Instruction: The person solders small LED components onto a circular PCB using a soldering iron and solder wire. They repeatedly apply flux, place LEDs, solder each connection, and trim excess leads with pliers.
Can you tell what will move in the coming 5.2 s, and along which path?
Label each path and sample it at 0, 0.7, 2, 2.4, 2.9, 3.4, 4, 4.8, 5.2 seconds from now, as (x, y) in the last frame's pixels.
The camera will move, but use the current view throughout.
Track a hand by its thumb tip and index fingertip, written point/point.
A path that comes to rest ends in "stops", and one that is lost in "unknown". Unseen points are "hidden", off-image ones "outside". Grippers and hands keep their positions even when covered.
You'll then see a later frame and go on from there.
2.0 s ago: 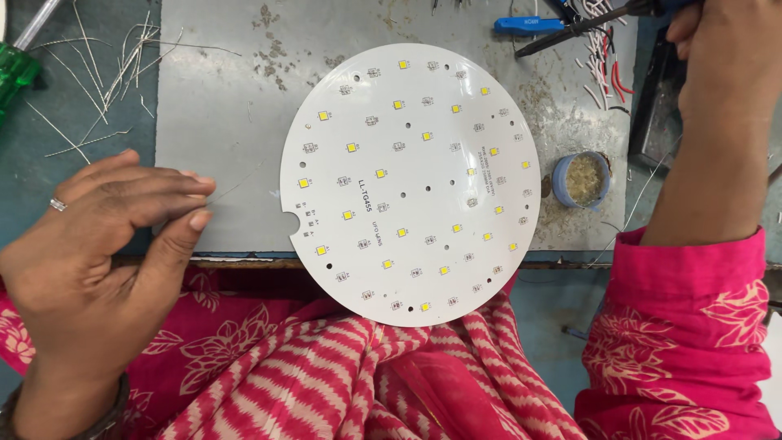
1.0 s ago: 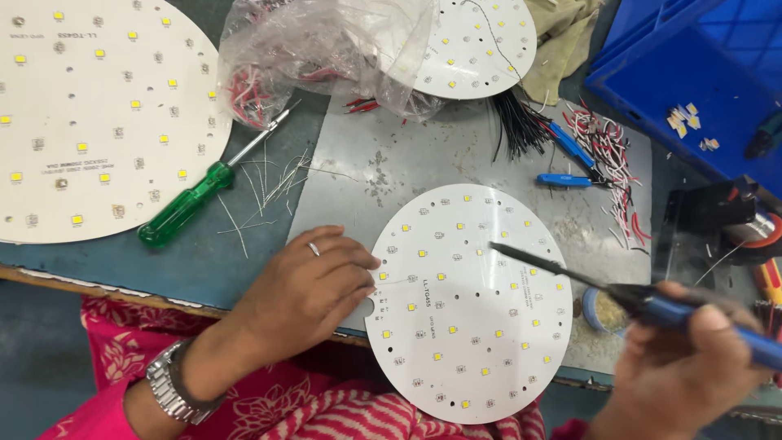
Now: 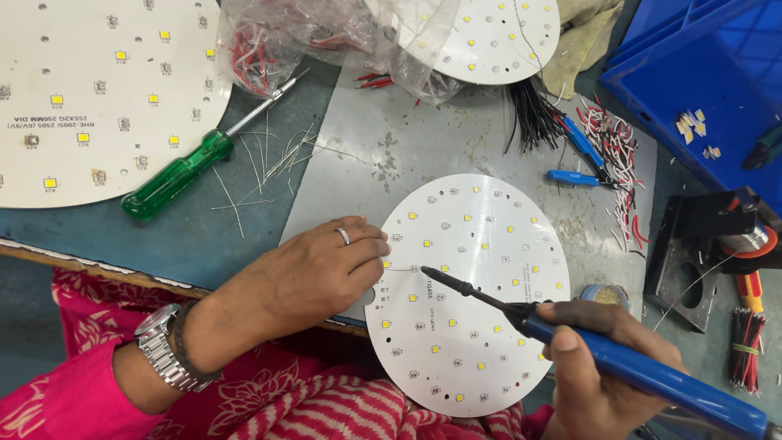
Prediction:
blue soldering iron: (599, 348) (573, 340) outside outside stops
blue-handled cutting pliers: (586, 164) (586, 164) (586, 164) (586, 164) (628, 126) (514, 268) (480, 278) (530, 275) (569, 138)
short thin silver wire: (401, 270) (399, 270) (358, 262) (376, 267) (393, 269) (405, 270) (406, 271) (408, 271) (401, 284)
left hand: (362, 280)/(374, 266) (362, 280)/(376, 265) (326, 270)/(330, 257) (337, 277)/(346, 260) (355, 272)/(364, 265) (367, 278)/(375, 271) (375, 288)/(375, 278) (368, 278)/(373, 272) (359, 287)/(352, 274)
right hand: (559, 329)/(561, 308) (537, 318)/(539, 302) outside (621, 220)/(667, 166) (602, 167)/(656, 97) (645, 299)/(597, 217) (589, 298)/(537, 244) (662, 287)/(602, 229) (537, 142)/(560, 113)

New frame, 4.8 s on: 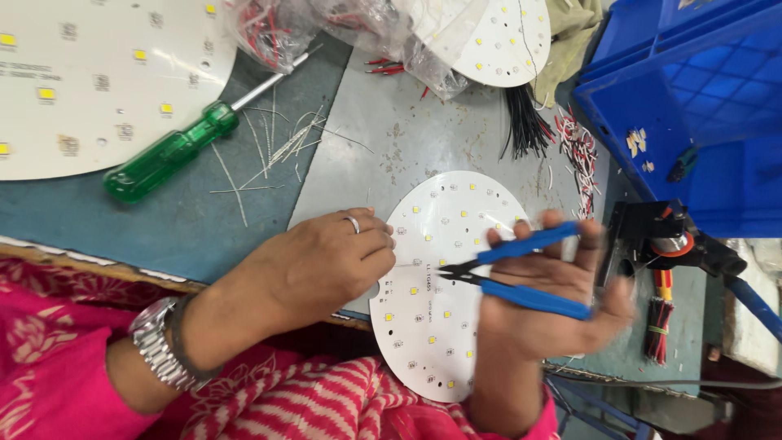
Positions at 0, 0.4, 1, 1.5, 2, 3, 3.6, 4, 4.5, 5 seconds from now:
blue soldering iron: (743, 291) (743, 291) (743, 291) (701, 263) (716, 272) (626, 332) (625, 324) (620, 323) (627, 325) (618, 314)
blue-handled cutting pliers: (519, 271) (548, 146) (548, 196) stops
short thin silver wire: (407, 265) (399, 277) (389, 293) (450, 319) (463, 254) stops
left hand: (366, 271)/(373, 265) (364, 281)/(357, 268) (362, 302)/(357, 291) (422, 329)/(420, 319) (436, 268)/(436, 259) (444, 262)/(443, 256) (435, 254)/(440, 256) (432, 254)/(442, 256) (428, 253)/(443, 252) (432, 252)/(446, 250)
right hand: (629, 285)/(583, 233) (519, 147)/(539, 121) (695, 315)/(711, 304) (704, 275)/(690, 278) (684, 351)/(669, 346) (575, 309)/(581, 301) (563, 299)/(570, 295) (561, 299)/(568, 296) (578, 299)/(582, 291) (563, 292)/(562, 286)

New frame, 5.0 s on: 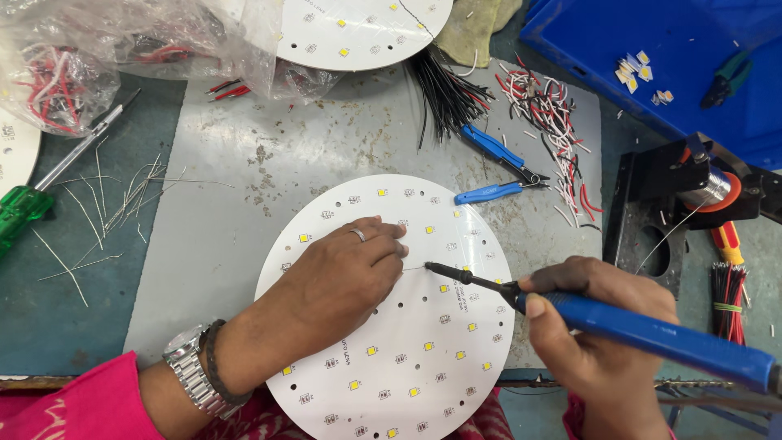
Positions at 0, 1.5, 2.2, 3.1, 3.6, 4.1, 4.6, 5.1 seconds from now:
blue soldering iron: (599, 318) (619, 313) (601, 314) outside outside stops
blue-handled cutting pliers: (502, 172) (502, 172) (502, 172) (502, 172) (502, 172) (488, 166) (558, 168) (498, 373)
short thin silver wire: (413, 268) (417, 267) (414, 268) (397, 269) (400, 269) (411, 266) (411, 264) (401, 270)
left hand: (373, 271)/(391, 264) (370, 272)/(382, 267) (374, 269)/(386, 262) (370, 281)/(374, 270) (370, 279)/(375, 267) (386, 274)/(395, 257) (393, 272)/(400, 252) (463, 361)/(480, 319)
right hand: (531, 294)/(535, 285) (558, 285)/(564, 274) (540, 290)/(544, 279) outside outside (472, 206)/(476, 120) (573, 160)/(597, 149) (585, 422)/(570, 304)

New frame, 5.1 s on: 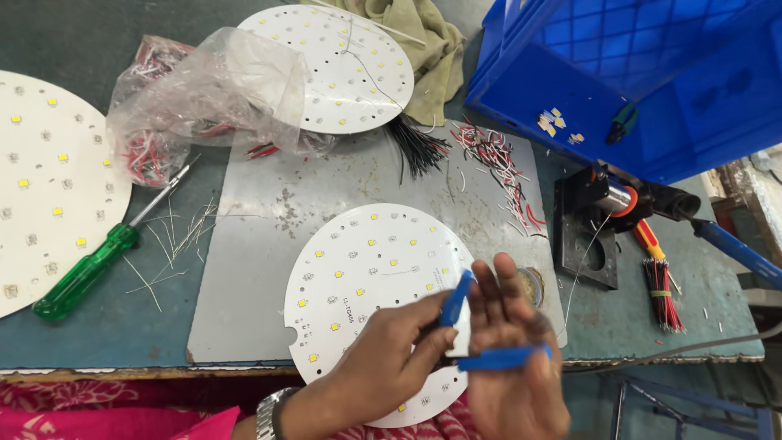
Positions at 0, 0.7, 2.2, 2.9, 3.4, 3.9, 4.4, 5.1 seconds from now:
blue-handled cutting pliers: (479, 336) (473, 269) (476, 156) (492, 190) stops
small blue flux cup: (529, 287) (529, 287) (529, 287) (529, 287) (511, 294) (517, 321) (516, 332) (518, 336)
short thin silver wire: (398, 273) (410, 274) (403, 273) (404, 313) (473, 321) (497, 325) (511, 338) (512, 347)
left hand: (453, 335)/(462, 305) (392, 289)/(387, 287) (387, 287)/(383, 283) (377, 319)/(373, 306) (434, 330)/(430, 319) (468, 327)/(458, 322) (487, 355)/(475, 348) (477, 370)/(470, 358)
right hand: (541, 353)/(523, 279) (548, 277)/(522, 219) (452, 182)/(471, 137) (415, 386)/(425, 352) (470, 319)/(541, 276) (464, 341)/(558, 319) (456, 352)/(556, 342) (464, 355)/(573, 334)

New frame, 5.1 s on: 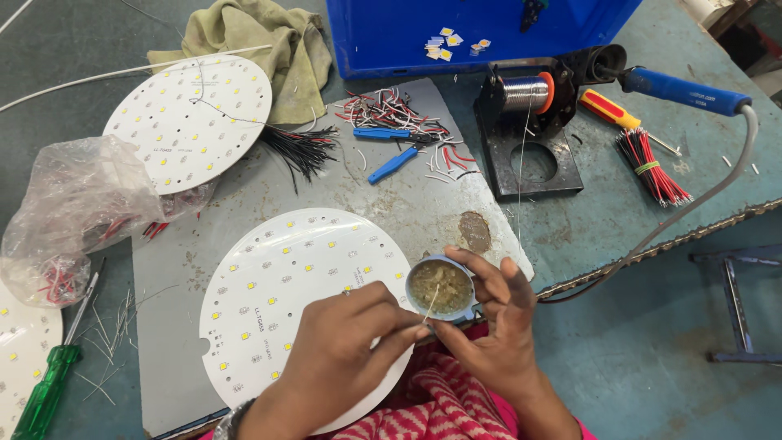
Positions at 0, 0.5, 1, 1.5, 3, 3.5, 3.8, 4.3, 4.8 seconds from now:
small blue flux cup: (441, 288) (433, 311) (446, 313) (433, 317) (445, 319) (454, 292) (421, 311) (438, 312) (428, 329)
short thin silver wire: (431, 303) (408, 297) (391, 311) (399, 302) (406, 337) (384, 324) (385, 315) (380, 326) (385, 332)
left hand: (419, 337)/(411, 327) (382, 296)/(382, 311) (366, 295)/(366, 310) (378, 282)/(376, 304) (380, 365)/(382, 354) (354, 352)/(359, 339) (349, 360)/(351, 338) (340, 370)/(342, 355) (364, 339)/(359, 349)
right hand: (432, 321)/(505, 261) (427, 343)/(510, 263) (440, 345)/(525, 262) (432, 343)/(503, 290) (455, 359)/(483, 240) (453, 328)/(508, 226) (423, 353)/(472, 243) (440, 348)/(490, 240) (429, 364)/(482, 266)

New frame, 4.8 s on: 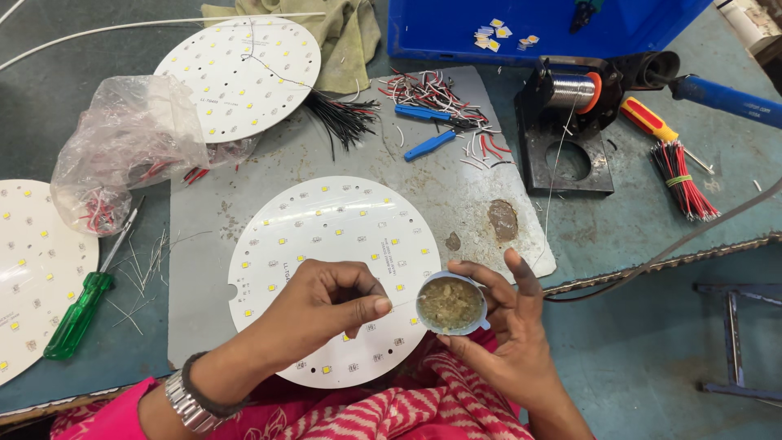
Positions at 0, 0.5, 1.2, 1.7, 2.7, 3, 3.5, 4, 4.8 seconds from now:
blue soldering iron: (709, 94) (709, 94) hidden hidden (597, 112) (522, 85) (508, 87) (563, 89) (560, 210)
small blue flux cup: (451, 303) (489, 274) (489, 223) stops
short thin silver wire: (407, 302) (388, 282) (374, 226) (391, 229) stops
left hand: (387, 305)/(380, 315) (368, 287)/(364, 289) (354, 233)/(353, 224) (361, 237)/(371, 230) (362, 232)/(371, 221) (366, 227)/(370, 222) (367, 225)/(372, 219) (369, 227)/(372, 222) (371, 237)/(367, 235)
right hand: (444, 340)/(510, 250) (476, 308)/(549, 225) (565, 249)/(614, 204) (757, 181)/(738, 176) (608, 95)/(602, 114) (498, 65)/(504, 82) (484, 71)/(491, 89) (515, 79)/(524, 95) (505, 196)/(514, 199)

